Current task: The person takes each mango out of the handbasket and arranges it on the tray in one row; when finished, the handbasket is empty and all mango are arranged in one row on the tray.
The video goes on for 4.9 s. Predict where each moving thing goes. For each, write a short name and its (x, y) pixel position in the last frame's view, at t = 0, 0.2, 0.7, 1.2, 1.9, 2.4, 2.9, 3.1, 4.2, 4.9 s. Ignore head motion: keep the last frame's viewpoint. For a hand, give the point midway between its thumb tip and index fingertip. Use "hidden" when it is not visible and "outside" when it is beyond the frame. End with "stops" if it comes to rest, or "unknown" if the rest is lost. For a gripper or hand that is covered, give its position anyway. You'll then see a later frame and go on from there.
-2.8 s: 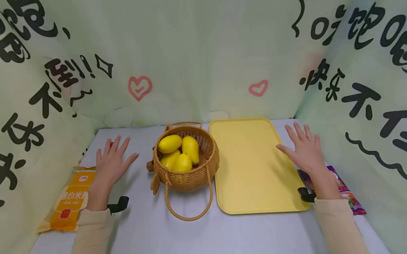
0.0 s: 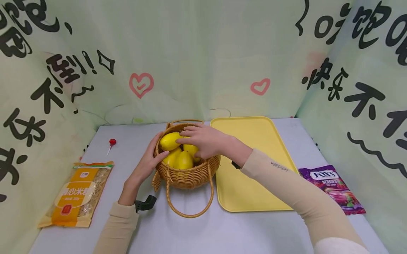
yellow mango: (184, 162) (184, 162) (184, 162) (182, 162) (183, 163) (184, 160) (190, 148) (193, 142) (221, 115) (225, 126)
right hand: (192, 147) (191, 150) (188, 154) (188, 161) (187, 163) (191, 152) (199, 140) (204, 136) (230, 116) (234, 127)

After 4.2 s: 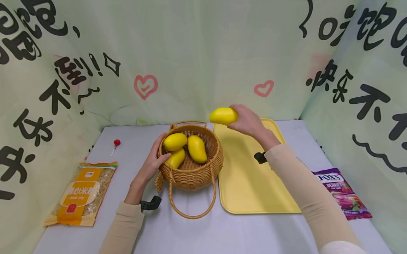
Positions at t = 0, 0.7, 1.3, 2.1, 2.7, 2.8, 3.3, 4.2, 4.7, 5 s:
yellow mango: (224, 116) (228, 127) (229, 130) (225, 130) stops
right hand: (233, 118) (237, 129) (238, 132) (235, 131) (234, 122) (233, 121) (220, 122) (193, 136) (184, 141) (181, 140)

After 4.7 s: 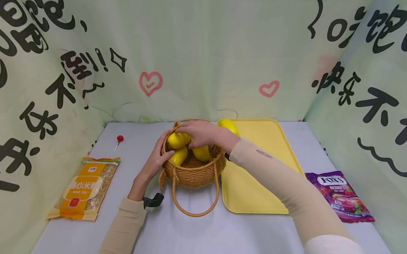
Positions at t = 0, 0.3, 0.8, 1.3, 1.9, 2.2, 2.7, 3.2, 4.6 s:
yellow mango: (179, 140) (178, 139) (180, 144) (181, 146) (184, 142) (187, 138) (198, 126) (220, 120) (247, 127)
right hand: (188, 139) (185, 138) (186, 142) (188, 144) (191, 140) (193, 137) (205, 126) (226, 121) (252, 128)

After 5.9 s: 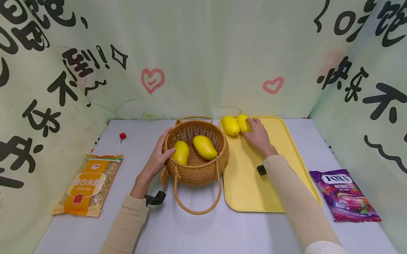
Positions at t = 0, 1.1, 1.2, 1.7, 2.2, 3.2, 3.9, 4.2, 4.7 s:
right hand: (250, 125) (239, 112) (236, 112) (222, 120) (207, 131) (201, 144) (205, 146) (207, 149) (206, 153)

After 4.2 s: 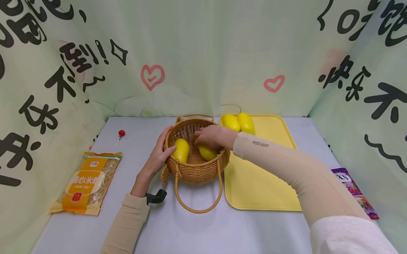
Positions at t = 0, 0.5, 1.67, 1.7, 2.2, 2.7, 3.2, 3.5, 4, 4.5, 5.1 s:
yellow mango: (207, 150) (204, 153) (201, 137) (202, 136) (216, 122) (233, 108) (247, 105) (252, 105) (262, 112) (263, 120) (262, 122)
right hand: (207, 147) (206, 152) (208, 134) (208, 133) (223, 121) (239, 110) (253, 107) (258, 108) (267, 114) (269, 123) (268, 121)

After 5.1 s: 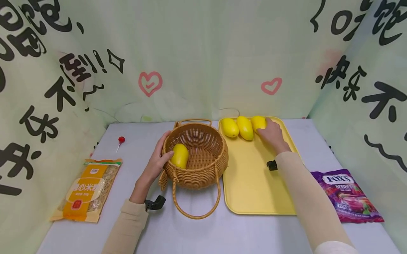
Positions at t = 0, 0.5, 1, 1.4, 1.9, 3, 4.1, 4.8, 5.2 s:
right hand: (266, 123) (266, 121) (259, 112) (248, 105) (227, 105) (198, 131) (187, 148) (190, 153) (188, 155)

